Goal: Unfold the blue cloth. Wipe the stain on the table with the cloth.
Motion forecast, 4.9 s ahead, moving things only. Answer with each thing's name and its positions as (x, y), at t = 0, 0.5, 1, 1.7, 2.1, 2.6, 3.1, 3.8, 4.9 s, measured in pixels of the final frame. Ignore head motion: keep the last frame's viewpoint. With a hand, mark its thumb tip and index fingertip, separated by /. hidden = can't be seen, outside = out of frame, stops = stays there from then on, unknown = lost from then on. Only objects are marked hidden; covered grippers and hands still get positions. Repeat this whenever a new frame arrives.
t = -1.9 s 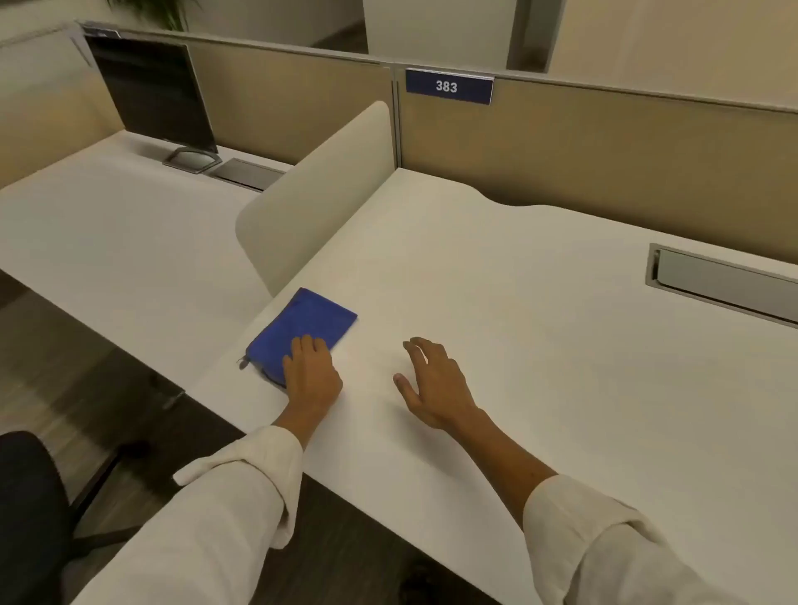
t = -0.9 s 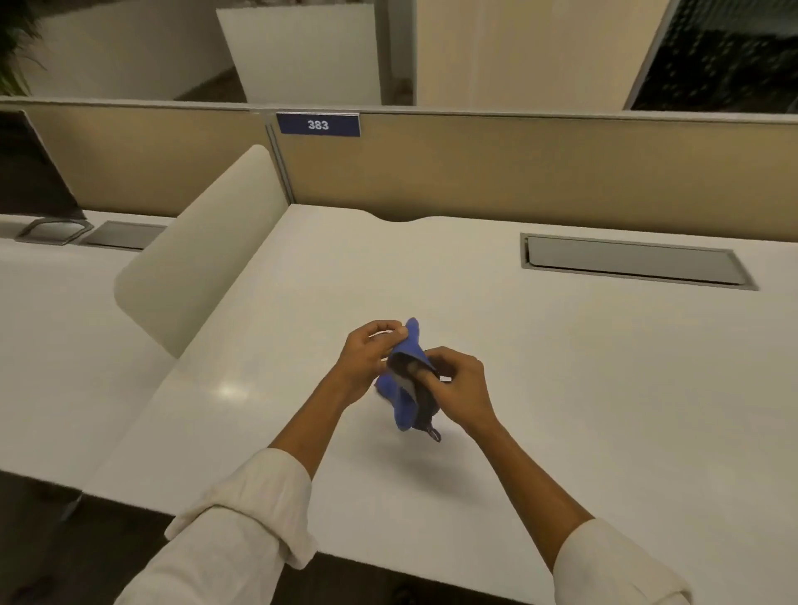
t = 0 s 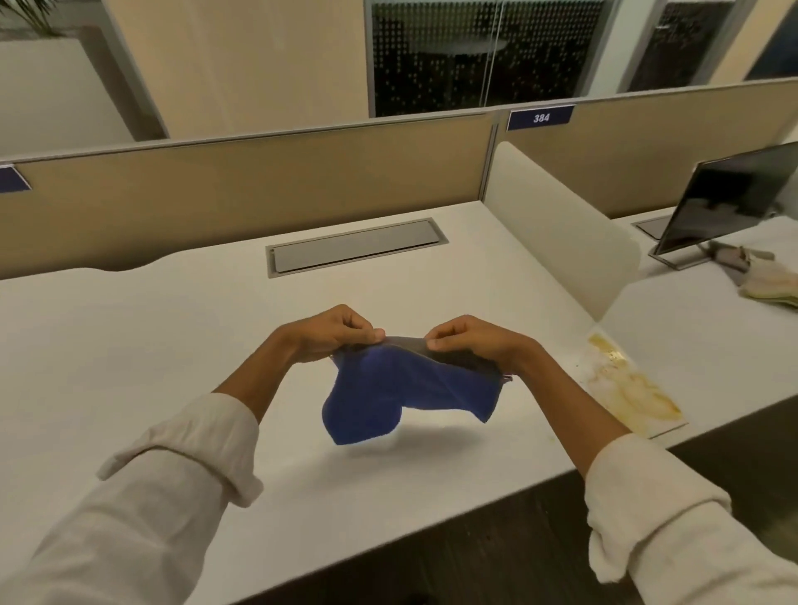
blue and grey cloth: (409, 387) (446, 306) (544, 211) (520, 355) (503, 355) (524, 375) (508, 384) (512, 387) (509, 329)
left hand: (383, 336)/(384, 357) (443, 204)/(427, 226) (544, 194)/(519, 208) (516, 385)/(494, 389) (498, 391)/(467, 368) (512, 380)/(480, 359) (486, 366)/(455, 351) (482, 340)/(457, 326) (518, 321)/(498, 308)
right hand: (429, 341)/(424, 355) (496, 217)/(486, 226) (591, 197)/(584, 208) (523, 390)/(516, 346) (493, 388)/(487, 355) (534, 410)/(526, 372) (481, 420)/(468, 387) (498, 405)/(490, 364) (505, 328)/(499, 309)

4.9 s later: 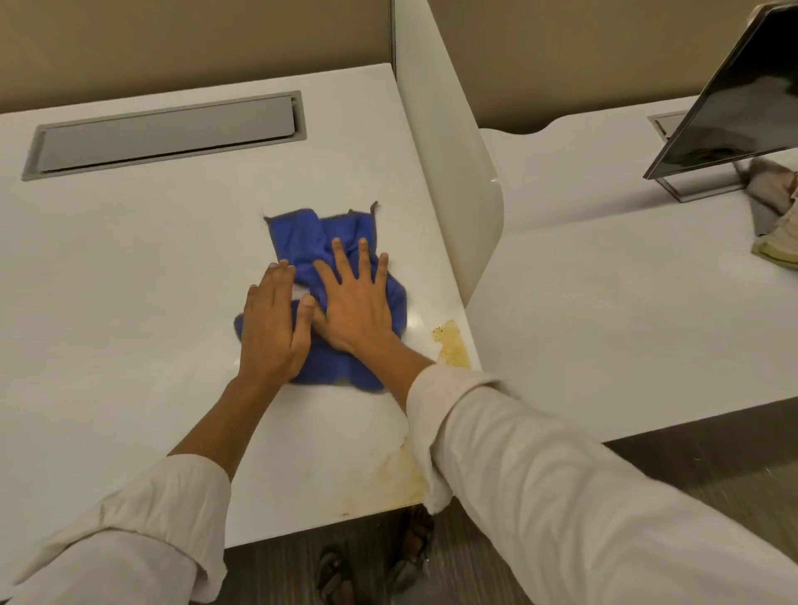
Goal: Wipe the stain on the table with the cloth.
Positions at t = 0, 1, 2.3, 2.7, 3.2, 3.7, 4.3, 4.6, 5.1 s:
blue and grey cloth: (327, 297) (380, 357) (366, 428) (296, 440) (433, 403) (405, 404) (404, 306) (430, 342) (443, 455)
left hand: (304, 299)/(292, 271) (339, 330)/(326, 291) (272, 442)/(255, 387) (238, 462)/(223, 405) (317, 441)/(298, 380) (351, 362)/(335, 322) (372, 315)/(354, 283) (388, 335)/(379, 297) (339, 417)/(345, 363)
right hand: (312, 298)/(325, 262) (344, 354)/(359, 312) (313, 423)/(369, 361) (253, 461)/(282, 404) (426, 411)/(447, 369) (359, 408)/(379, 358) (383, 289)/(396, 259) (415, 323)/(432, 297) (436, 456)/(467, 435)

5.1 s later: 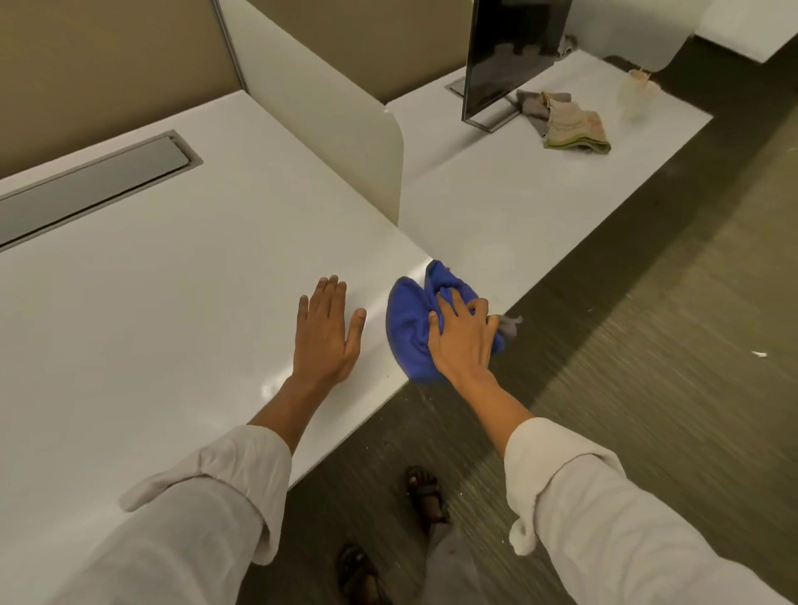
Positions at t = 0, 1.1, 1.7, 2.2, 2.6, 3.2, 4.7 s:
blue and grey cloth: (436, 319) (345, 476) (374, 406) (480, 311) (514, 309) (515, 295) (439, 275)
left hand: (358, 312)/(339, 285) (348, 373)/(349, 342) (387, 347)/(390, 314) (428, 267)/(417, 245) (443, 246)/(426, 228) (438, 237)/(413, 225) (407, 236)/(380, 233)
right hand: (433, 319)/(444, 300) (376, 460)/(355, 445) (358, 401)/(372, 400) (478, 299)/(482, 305) (553, 285)/(528, 288) (538, 265)/(509, 268) (435, 272)/(428, 280)

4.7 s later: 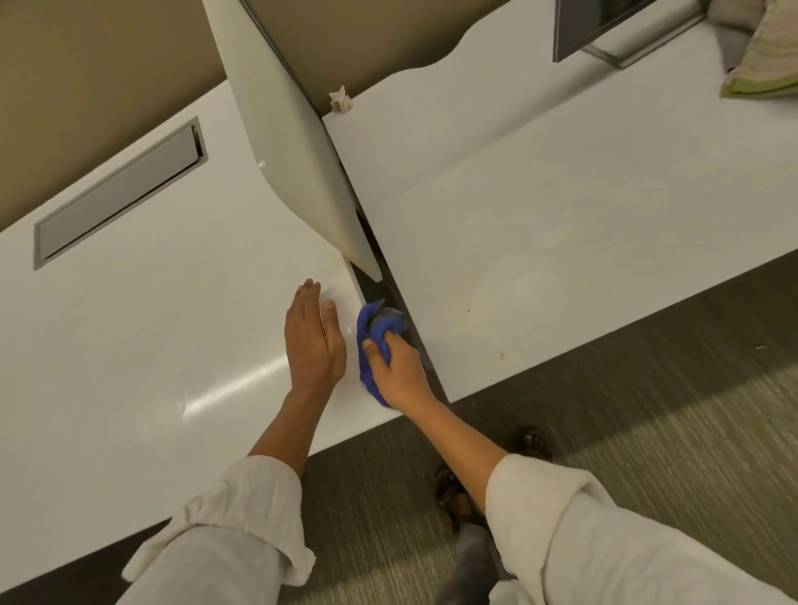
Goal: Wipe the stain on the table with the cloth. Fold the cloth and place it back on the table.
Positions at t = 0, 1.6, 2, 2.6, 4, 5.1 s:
blue and grey cloth: (379, 343) (194, 483) (196, 523) (200, 601) outside outside
left hand: (325, 303)/(312, 285) (124, 424)/(154, 399) (126, 460)/(156, 457) (152, 564)/(165, 560) outside outside
right hand: (368, 342)/(367, 344) (182, 518)/(185, 492) unknown

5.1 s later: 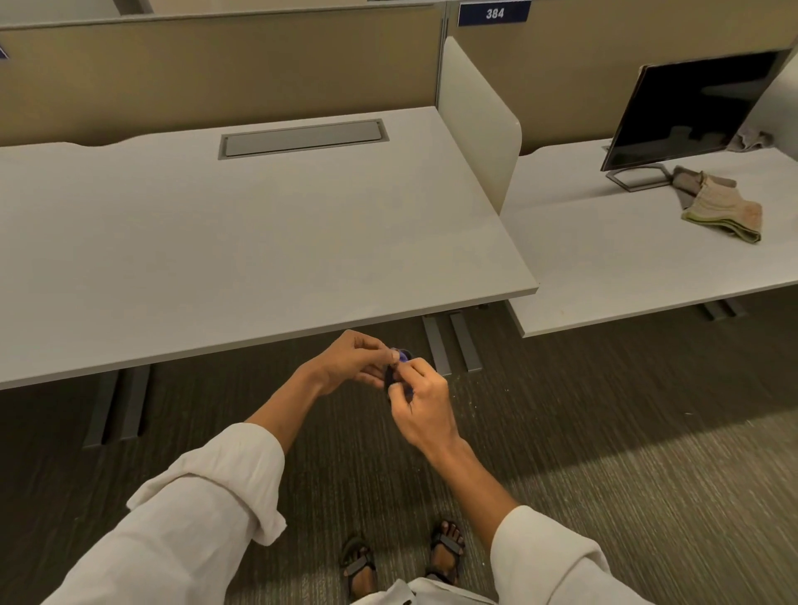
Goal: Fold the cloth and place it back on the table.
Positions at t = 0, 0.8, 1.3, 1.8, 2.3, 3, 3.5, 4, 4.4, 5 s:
blue and grey cloth: (399, 369) (378, 408) (353, 375) (374, 358) (376, 373) (366, 372) (373, 389) (364, 374) (378, 369) (340, 325)
left hand: (393, 357)/(396, 364) (354, 375)/(349, 384) (315, 354)/(319, 364) (299, 310)/(316, 320) (347, 374)/(348, 356) (338, 363)/(331, 352) (329, 390)/(327, 374) (323, 374)/(326, 363) (334, 384)/(338, 378) (285, 319)/(305, 320)
right hand: (396, 380)/(387, 364) (396, 398)/(393, 392) (395, 387)/(411, 381) (404, 296)/(406, 286) (387, 324)/(393, 317) (409, 337)/(408, 316) (418, 378)/(403, 369) (401, 356)/(394, 341) (404, 340)/(401, 334) (357, 275)/(357, 274)

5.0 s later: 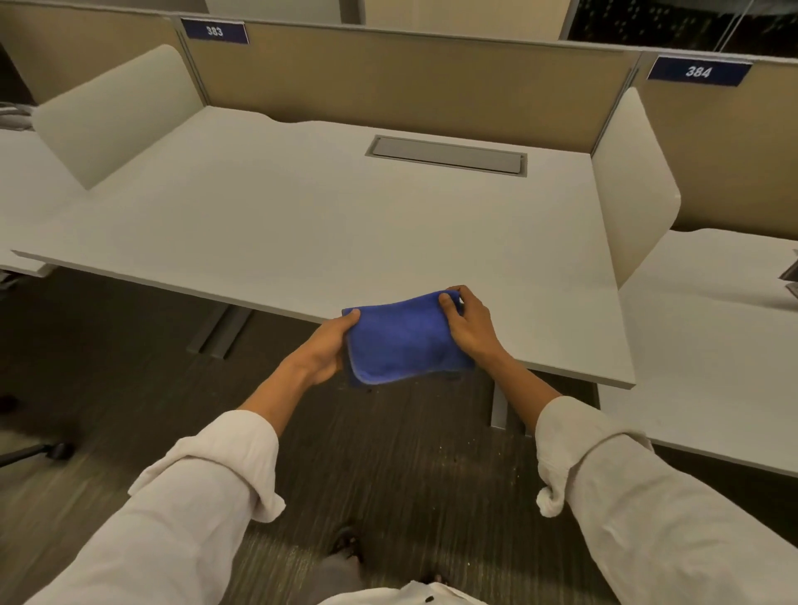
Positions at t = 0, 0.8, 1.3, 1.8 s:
blue and grey cloth: (404, 339) (231, 262) (143, 235) (99, 212)
left hand: (358, 314)/(375, 322) (194, 262)/(191, 249) (111, 242)/(97, 236) (94, 222)/(64, 216)
right hand: (438, 299)/(439, 298) (253, 227)/(259, 236) (157, 203)/(159, 197) (127, 205)/(128, 194)

